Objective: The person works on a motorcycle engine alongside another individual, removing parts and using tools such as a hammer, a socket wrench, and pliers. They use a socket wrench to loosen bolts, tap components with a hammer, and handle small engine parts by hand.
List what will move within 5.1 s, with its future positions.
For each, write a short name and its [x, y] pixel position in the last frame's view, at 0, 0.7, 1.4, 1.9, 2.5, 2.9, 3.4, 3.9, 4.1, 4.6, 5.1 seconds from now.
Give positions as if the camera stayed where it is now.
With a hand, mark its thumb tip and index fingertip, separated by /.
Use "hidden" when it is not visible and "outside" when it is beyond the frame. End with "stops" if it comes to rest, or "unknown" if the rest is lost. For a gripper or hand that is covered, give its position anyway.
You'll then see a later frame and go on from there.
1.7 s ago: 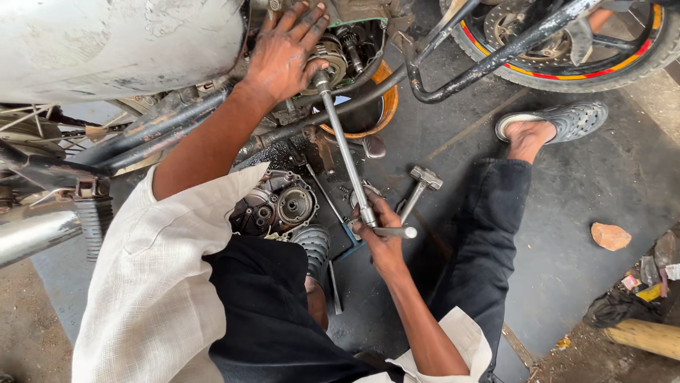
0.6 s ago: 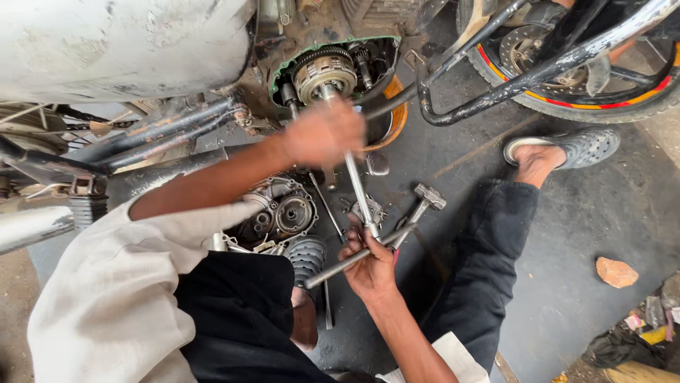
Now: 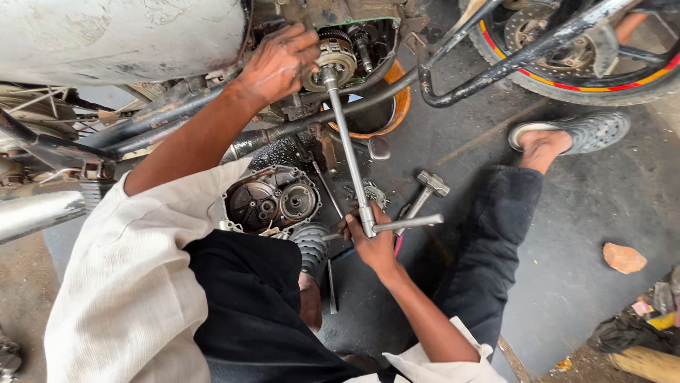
silver T-handle socket wrench: [354, 176] [346, 195] [354, 193] [344, 184] [346, 182] [347, 183] [353, 187] [358, 186] [359, 189] [357, 194] [358, 202]
chrome socket: [328, 74] [319, 82] [324, 79] [320, 80] [320, 81] [317, 84] [319, 84] [322, 77] [324, 77] [327, 84] [322, 83]
left hand: [310, 69]/[309, 61] [305, 70]/[305, 57] [332, 155]/[351, 147] [310, 103]/[319, 79] [319, 70]/[315, 16] [326, 67]/[317, 22] [331, 64]/[322, 22] [378, 184]/[362, 173] [379, 182]/[365, 171] [377, 186]/[357, 176] [375, 185]/[358, 175]
right hand: [348, 216]/[349, 208] [368, 238]/[364, 212] [379, 245]/[407, 224] [367, 211]/[335, 197] [362, 211]/[339, 202] [348, 212]/[340, 204] [369, 235]/[367, 187] [354, 225]/[369, 192] [372, 242]/[398, 216] [360, 219]/[344, 221] [372, 244]/[386, 231]

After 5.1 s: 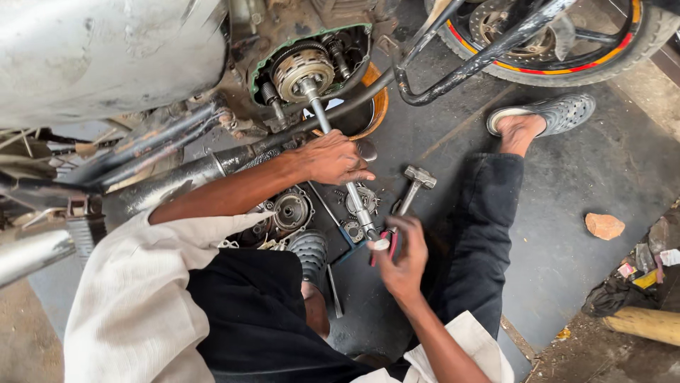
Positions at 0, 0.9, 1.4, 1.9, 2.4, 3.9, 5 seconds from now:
silver T-handle socket wrench: [356, 199] [353, 202] [342, 198] [349, 194] [349, 196] [390, 224] [395, 221]
chrome socket: [308, 87] [305, 82] [306, 82] [305, 84] [332, 80] [295, 122] hidden
left hand: [370, 181]/[353, 173] [383, 199]/[354, 190] [382, 195]/[366, 190] [381, 188]/[368, 184] [378, 203]/[350, 190] [296, 106]/[292, 102] [311, 116]/[305, 123]
right hand: [375, 238]/[386, 224] [333, 261]/[352, 222] [411, 221]/[411, 207] [390, 244]/[408, 218] [381, 247]/[358, 236] [404, 232]/[391, 238] [401, 235]/[395, 237]

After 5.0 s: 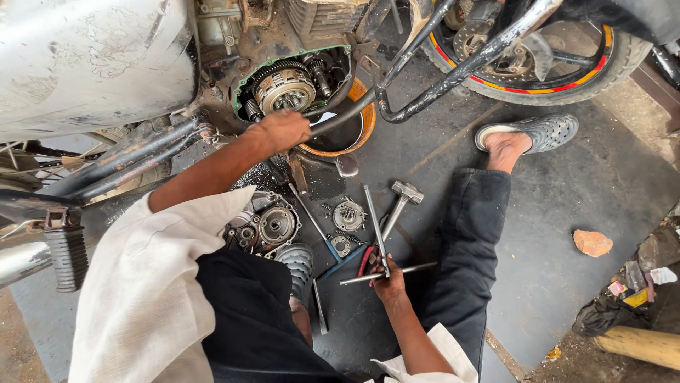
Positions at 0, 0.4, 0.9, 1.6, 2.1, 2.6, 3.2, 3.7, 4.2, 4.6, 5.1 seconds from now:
silver T-handle socket wrench: [379, 239] [375, 238] [371, 299] stops
chrome socket: hidden hidden [348, 205] [371, 230] [378, 223] [382, 222] [364, 219] [369, 211] [367, 211] [374, 211] [375, 211]
small dark metal nut tool: hidden hidden hidden hidden hidden hidden [350, 217] [355, 201] [355, 200] [361, 201] [362, 203]
left hand: [298, 136]/[292, 143] [312, 159]/[306, 147] [344, 218]/[347, 202] [364, 247]/[355, 223] [375, 241]/[360, 217] [379, 240]/[357, 215] [361, 237]/[350, 214] [352, 216]/[352, 196] [351, 212]/[360, 193] [357, 216]/[364, 195] [358, 216]/[363, 197]
right hand: [390, 252]/[384, 254] [390, 258]/[388, 259] [357, 209]/[347, 215] [385, 211]/[372, 232] [393, 205]/[377, 224] [396, 201]/[382, 224] [378, 200]/[367, 224] [364, 215]/[367, 209] [367, 221]/[373, 205] [370, 220]/[380, 204] [373, 221]/[381, 204]

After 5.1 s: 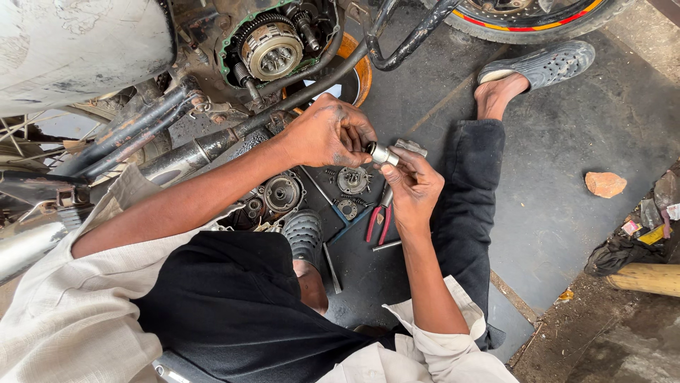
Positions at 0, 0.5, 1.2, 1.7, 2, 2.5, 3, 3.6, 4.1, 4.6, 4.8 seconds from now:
chrome socket: [384, 155] [383, 156] [383, 156] [384, 177] [374, 176] [378, 174] [382, 176] [386, 169] [352, 158] [328, 139] [323, 132]
small dark metal nut tool: [370, 148] [369, 148] [369, 149] [360, 169] [362, 168] [367, 166] [365, 168] [371, 164] hidden hidden hidden
left hand: [366, 161]/[370, 142] [366, 163]/[369, 145] [364, 168]/[369, 146] [362, 190]/[359, 163] [365, 187]/[363, 166] [370, 184]/[359, 169] [370, 184]/[365, 168] [370, 178]/[369, 166] [352, 176]/[350, 150] [333, 158]/[329, 131] [329, 152]/[325, 125]
right hand: [382, 166]/[390, 148] [384, 166]/[389, 149] [386, 166]/[391, 151] [372, 165]/[385, 174] [387, 159]/[379, 183] [394, 159]/[385, 174] [399, 155]/[385, 168] [408, 146]/[396, 165] [363, 143]/[373, 156] [340, 229]/[351, 225] [342, 223]/[350, 216]

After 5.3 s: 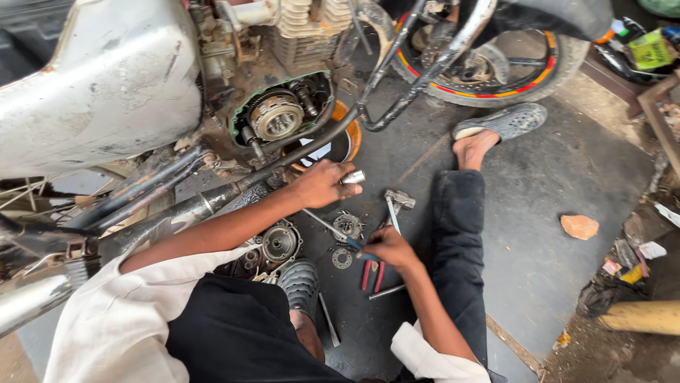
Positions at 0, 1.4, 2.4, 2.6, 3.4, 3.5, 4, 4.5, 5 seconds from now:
chrome socket: [354, 178] [354, 157] [332, 147] [337, 142] [326, 140] [331, 142] [333, 147] [333, 78] [362, 171]
blue T-handle wrench: [353, 243] [419, 201] [381, 203] [390, 199] [398, 189] [425, 202] [465, 213] [443, 172] [441, 176]
left hand: [361, 191]/[352, 177] [372, 160]/[364, 157] [351, 139]/[333, 142] [361, 140]/[333, 144] [323, 106]/[335, 126] [328, 109]/[338, 129] [338, 110]/[340, 134] [353, 68]/[350, 77] [346, 152]/[360, 150]
right hand: [362, 250]/[366, 250] [396, 216]/[386, 218] [379, 223]/[371, 227] [390, 221]/[381, 228] [408, 216]/[395, 223] [414, 217]/[400, 223] [432, 219]/[419, 226] [436, 199]/[419, 211] [444, 205]/[428, 201]

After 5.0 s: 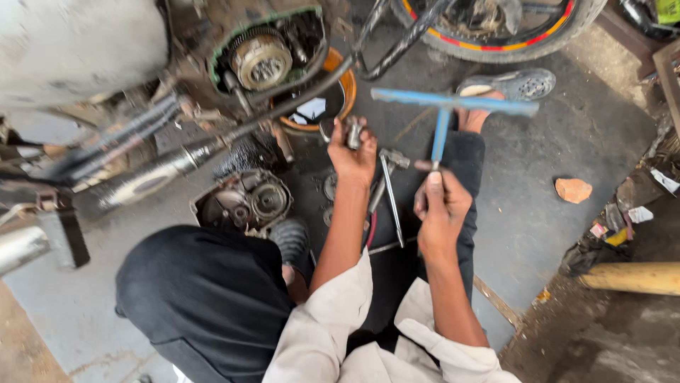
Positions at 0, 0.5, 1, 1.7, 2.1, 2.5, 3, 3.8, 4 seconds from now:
chrome socket: [354, 136] [343, 128] [347, 134] [344, 140] [344, 140] [344, 144] [331, 136] [375, 125] [366, 129]
blue T-handle wrench: [439, 144] [471, 179] [431, 185] [435, 193] [405, 188] [405, 188] [469, 199] [445, 153] [434, 146]
small dark metal nut tool: [354, 126] [344, 114] [350, 121] [347, 126] [345, 126] [346, 129] [330, 121] [369, 148] [362, 151]
left hand: [337, 114]/[353, 112] [334, 112]/[335, 106] [335, 114]/[339, 113] [321, 110]/[340, 118] [319, 108]/[343, 119] [316, 107]/[343, 122] [300, 105]/[330, 113] [358, 122]/[358, 113] [358, 122]/[357, 115]
right hand: [439, 177]/[422, 171] [447, 201]/[437, 190] [446, 204]/[440, 191] [441, 206]/[436, 193] [428, 205]/[428, 196] [432, 210]/[432, 203] [454, 214]/[449, 209] [434, 183]/[419, 184] [423, 172]/[409, 172]

